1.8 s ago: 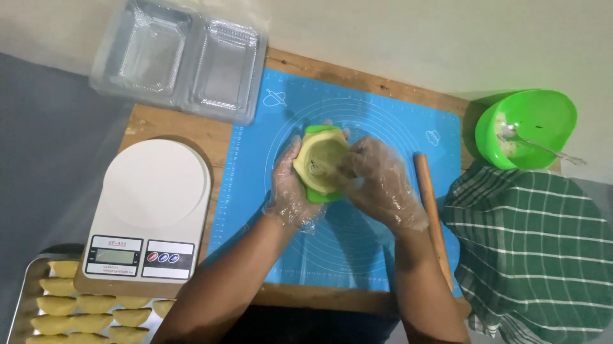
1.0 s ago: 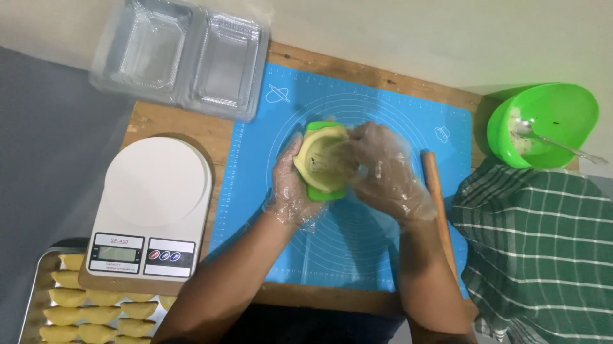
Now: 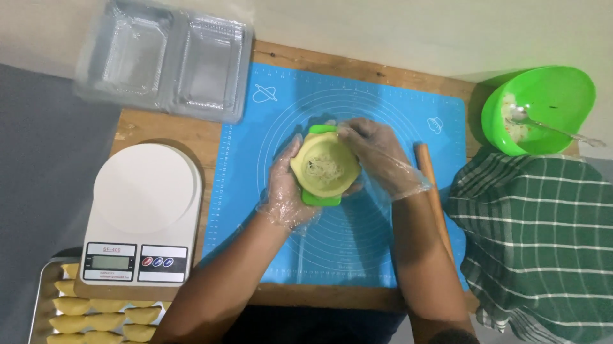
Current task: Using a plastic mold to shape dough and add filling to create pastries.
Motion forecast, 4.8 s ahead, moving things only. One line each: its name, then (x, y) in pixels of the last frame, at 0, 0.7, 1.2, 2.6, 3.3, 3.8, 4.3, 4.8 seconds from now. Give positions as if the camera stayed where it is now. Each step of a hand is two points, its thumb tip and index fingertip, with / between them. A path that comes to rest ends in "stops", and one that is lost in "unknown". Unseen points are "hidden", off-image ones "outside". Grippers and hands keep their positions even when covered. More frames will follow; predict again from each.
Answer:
green plastic pastry mold: (324, 165) (322, 162) (305, 164) (356, 172) (360, 161) (360, 161) (355, 162) hidden
filled yellow dough pastry: (325, 165) (323, 162) (301, 158) (353, 170) hidden hidden hidden hidden
left hand: (299, 132)/(333, 136) (300, 131)/(319, 124) (267, 134)/(296, 119) (379, 180)/(359, 151) (361, 146)/(356, 156) (345, 146)/(346, 154) (345, 147)/(343, 147) (357, 155)/(352, 148)
right hand: (333, 131)/(332, 124) (337, 129)/(338, 126) (316, 153)/(318, 136) (393, 151)/(374, 164) (365, 150)/(375, 144) (350, 153)/(354, 147) (365, 143)/(368, 160) (367, 158)/(371, 142)

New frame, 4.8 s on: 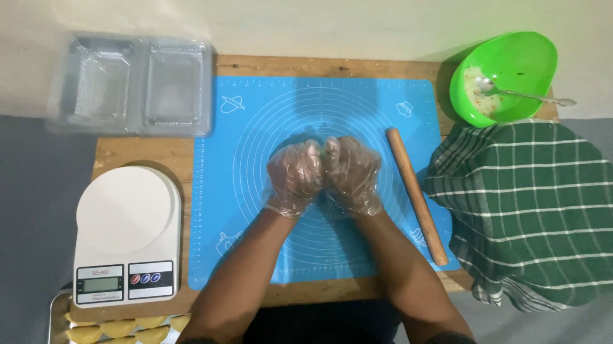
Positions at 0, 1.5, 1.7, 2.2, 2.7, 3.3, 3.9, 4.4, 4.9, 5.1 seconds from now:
left hand: (318, 149)/(313, 143) (304, 139)/(301, 141) (300, 147)/(310, 149) (296, 151)/(302, 153) (325, 147)/(319, 157) (288, 153)/(301, 151) (284, 142)/(296, 142) (296, 143)/(302, 143) (312, 147)/(310, 145) (296, 146)/(295, 142)
right hand: (329, 151)/(321, 133) (326, 153)/(327, 149) (335, 153)/(329, 139) (323, 160)/(331, 145) (329, 154)/(336, 164) (340, 141)/(344, 164) (323, 147)/(327, 146) (331, 145)/(331, 149) (321, 149)/(331, 160) (328, 153)/(329, 146)

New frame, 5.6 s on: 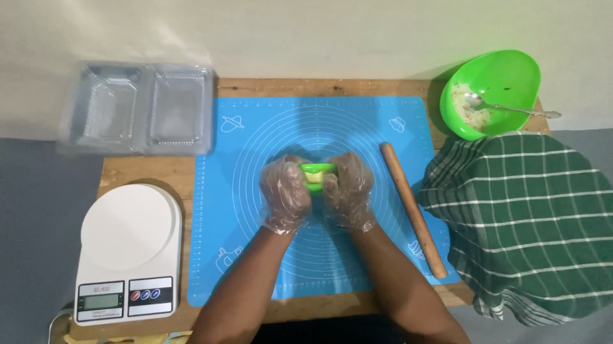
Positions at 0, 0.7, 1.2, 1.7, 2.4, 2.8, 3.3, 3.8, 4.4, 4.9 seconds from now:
left hand: (298, 167)/(305, 168) (289, 160)/(296, 168) (289, 155)/(290, 156) (309, 159)/(303, 154) (306, 161)/(294, 154) (287, 158)/(299, 163) (302, 159)/(301, 156) (283, 157)/(299, 165) (298, 161)/(298, 160) (289, 153)/(290, 154)
right hand: (327, 174)/(314, 166) (319, 161)/(324, 172) (324, 164)/(323, 165) (316, 163)/(335, 176) (314, 167)/(326, 163) (322, 168)/(324, 166) (321, 164)/(329, 170) (326, 174)/(317, 155) (325, 162)/(328, 157) (325, 178)/(323, 159)

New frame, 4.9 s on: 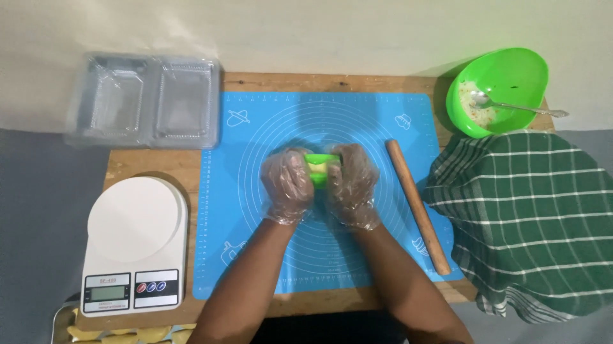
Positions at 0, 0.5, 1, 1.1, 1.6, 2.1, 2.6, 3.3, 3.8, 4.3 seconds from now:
green plastic pastry mold: (319, 169) (317, 171) (345, 154) (352, 151) (335, 160) (332, 156) (308, 142) (299, 134) stops
filled yellow dough pastry: (318, 168) (316, 167) (336, 142) (345, 137) hidden hidden hidden hidden hidden hidden
yellow dough scrap: hidden hidden hidden hidden (345, 152) (351, 151) (329, 155) stops
left hand: (296, 148)/(297, 149) (295, 153)/(296, 151) (316, 149)/(314, 131) (357, 166)/(339, 140) (341, 166)/(337, 132) (336, 155)/(334, 126) (304, 131)/(303, 116) (287, 132)/(296, 121) (286, 133)/(295, 118) (286, 137)/(291, 120)
right hand: (332, 173)/(330, 154) (329, 167)/(324, 159) (386, 143)/(365, 151) (392, 137)/(362, 148) (339, 154)/(356, 136) (362, 136)/(363, 141) (326, 162)/(328, 138) (321, 161)/(329, 147) stops

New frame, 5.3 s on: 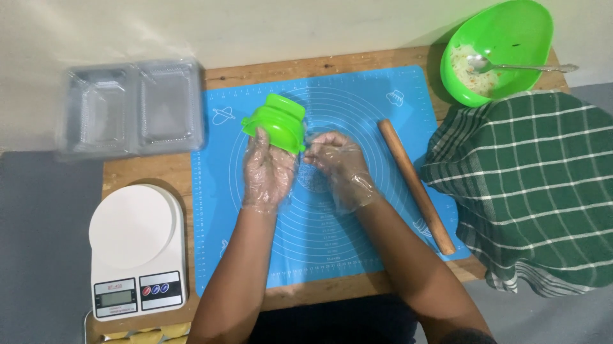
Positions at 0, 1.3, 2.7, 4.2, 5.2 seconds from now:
green plastic pastry mold: (277, 123) (297, 136) (296, 142) (292, 151) (301, 134)
left hand: (259, 121)/(265, 110) (286, 127)/(278, 120) (283, 131)/(277, 120) (298, 133)/(268, 106) (319, 152)/(294, 112)
right hand: (308, 145)/(312, 136) (311, 143)/(314, 135) (294, 156)/(299, 141) (311, 138)/(300, 147) (317, 140)/(309, 141)

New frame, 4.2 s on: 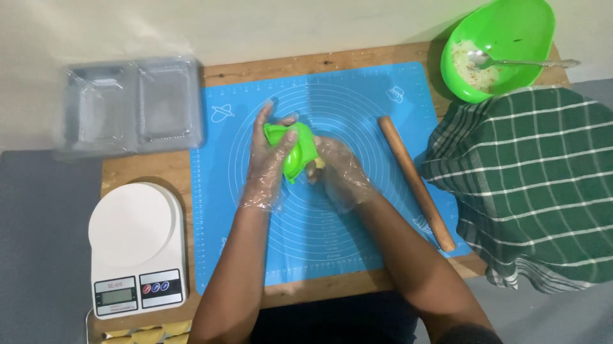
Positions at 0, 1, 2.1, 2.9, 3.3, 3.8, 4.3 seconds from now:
green plastic pastry mold: (292, 149) (300, 132) (305, 129) (301, 124) (303, 121) (299, 121) (318, 108)
filled yellow dough pastry: hidden hidden (308, 128) (306, 128) (300, 130) (295, 136) (281, 128)
left hand: (298, 131)/(267, 103) (319, 150)/(294, 110) (305, 146)/(294, 110) (267, 126)/(250, 112) (298, 137)/(291, 116) (307, 142)/(296, 125) (285, 133)/(274, 112)
right hand: (311, 136)/(300, 145) (317, 138)/(309, 139) (319, 138)/(317, 134) (327, 137)/(322, 134) (324, 143)/(323, 141) (321, 142)/(321, 141) (337, 133)/(335, 137)

